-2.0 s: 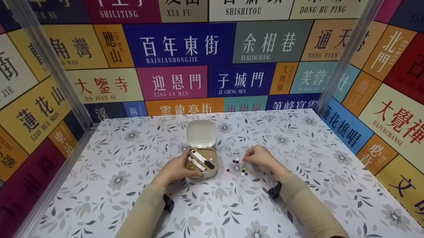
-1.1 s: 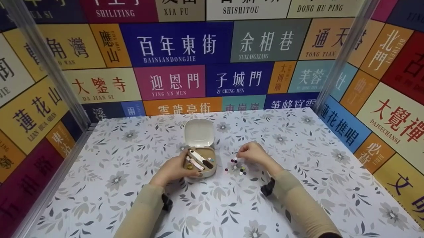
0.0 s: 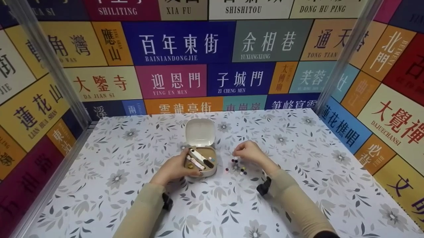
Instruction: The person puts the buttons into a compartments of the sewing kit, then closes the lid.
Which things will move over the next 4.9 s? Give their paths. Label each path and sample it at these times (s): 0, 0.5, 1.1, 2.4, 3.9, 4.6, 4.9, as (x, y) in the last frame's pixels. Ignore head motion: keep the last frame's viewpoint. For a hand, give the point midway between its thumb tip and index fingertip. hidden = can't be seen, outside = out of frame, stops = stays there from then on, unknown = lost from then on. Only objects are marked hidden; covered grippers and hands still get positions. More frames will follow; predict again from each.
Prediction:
pale pink button: (233, 154) (231, 153) (230, 154) (226, 153) (221, 153) (217, 152) (216, 152)
right hand: (237, 151) (236, 151) (234, 150) (231, 149) (226, 149) (220, 148) (219, 149)

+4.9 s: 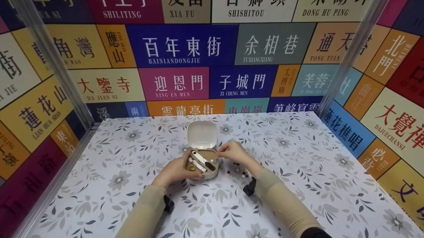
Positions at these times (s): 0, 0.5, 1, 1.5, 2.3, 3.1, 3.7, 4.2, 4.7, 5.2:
right hand: (221, 152) (220, 152) (219, 153) (219, 154) (218, 154) (218, 152) (232, 149) (241, 152) (243, 156) (242, 157)

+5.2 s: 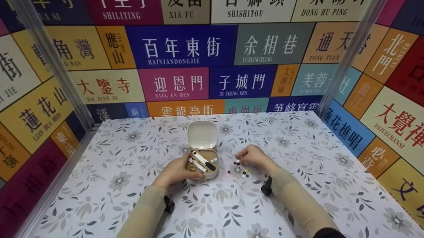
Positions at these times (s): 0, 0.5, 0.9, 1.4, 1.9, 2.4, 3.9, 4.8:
white button: (238, 160) (238, 159) (239, 160) (240, 160) (240, 156) (241, 152) (237, 150) (231, 150)
right hand: (242, 157) (244, 158) (244, 159) (246, 159) (245, 154) (245, 148) (242, 146) (235, 146)

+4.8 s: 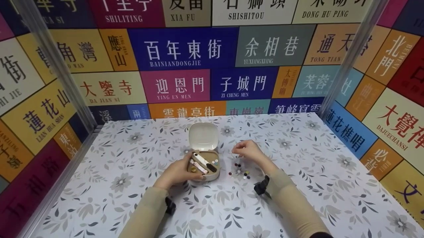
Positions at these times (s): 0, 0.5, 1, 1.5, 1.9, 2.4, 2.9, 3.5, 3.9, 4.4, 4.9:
white button: (233, 152) (229, 152) (226, 152) (222, 153) (219, 154) (217, 155) (215, 156) (213, 157) stops
right hand: (236, 148) (233, 148) (230, 149) (226, 149) (224, 151) (221, 152) (220, 153) (218, 154) stops

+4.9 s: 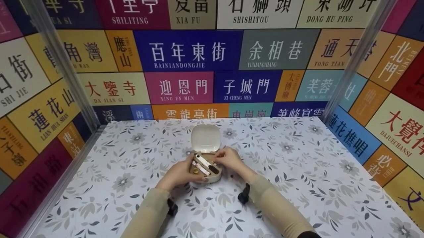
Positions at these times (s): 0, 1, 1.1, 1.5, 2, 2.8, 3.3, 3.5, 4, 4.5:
right hand: (218, 156) (233, 153) (235, 153) (243, 157) (246, 163) (246, 166) stops

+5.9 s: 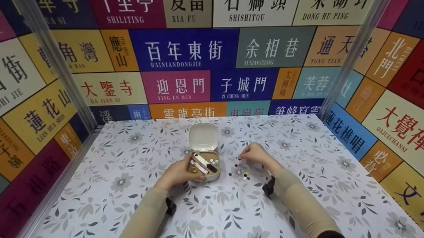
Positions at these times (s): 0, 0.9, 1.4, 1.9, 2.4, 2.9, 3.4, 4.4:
dark button: (240, 159) (241, 155) (240, 155) (240, 155) (238, 154) (236, 154) (235, 154) (231, 154)
right hand: (244, 155) (246, 150) (244, 151) (244, 150) (243, 150) (241, 149) (240, 150) (235, 150)

